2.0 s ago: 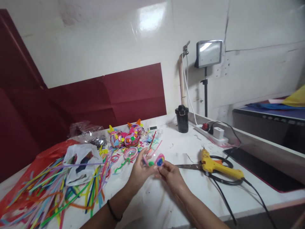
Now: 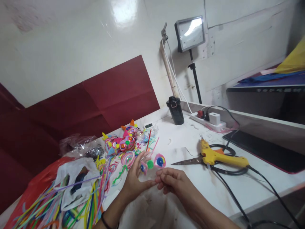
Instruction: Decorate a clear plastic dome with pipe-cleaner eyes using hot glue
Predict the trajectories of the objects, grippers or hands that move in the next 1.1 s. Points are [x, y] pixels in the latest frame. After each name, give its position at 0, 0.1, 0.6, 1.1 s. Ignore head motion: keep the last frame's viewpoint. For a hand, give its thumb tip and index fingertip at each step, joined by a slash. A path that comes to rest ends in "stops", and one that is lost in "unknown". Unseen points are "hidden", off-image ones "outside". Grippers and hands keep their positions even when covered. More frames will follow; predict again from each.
clear plastic dome with blue and pink eyes and green nose: [151, 166] [152, 166] [155, 168] [152, 172]
right hand: [158, 174]/[156, 177] [159, 173]/[157, 176] [163, 175]/[159, 176] [159, 181]/[156, 181]

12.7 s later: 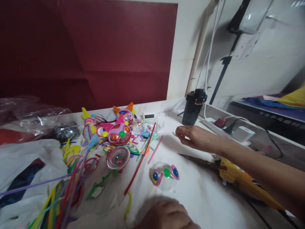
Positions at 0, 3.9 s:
left hand: outside [177, 221]/[180, 219]

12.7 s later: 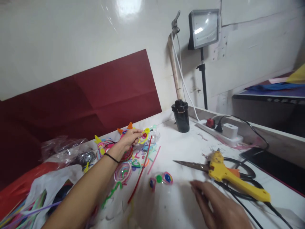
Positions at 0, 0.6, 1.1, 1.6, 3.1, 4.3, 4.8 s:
yellow pipe-cleaner eye with red gem: [145, 135] [147, 157] [155, 162] [167, 153] [166, 160] stops
yellow hot glue gun: [228, 176] [228, 176] [228, 176] [228, 176] [224, 173] [233, 172] outside
left hand: [144, 133]/[144, 134] [148, 155]/[147, 154] [155, 162]/[155, 159] [146, 167]/[147, 162] [155, 191]/[157, 174] [162, 196]/[161, 171] [163, 197]/[163, 173]
right hand: [194, 185]/[188, 181] [166, 153]/[162, 149] [160, 161]/[159, 160] [172, 153]/[174, 153] [230, 186]/[225, 184] [239, 192]/[227, 172] outside/[190, 226]

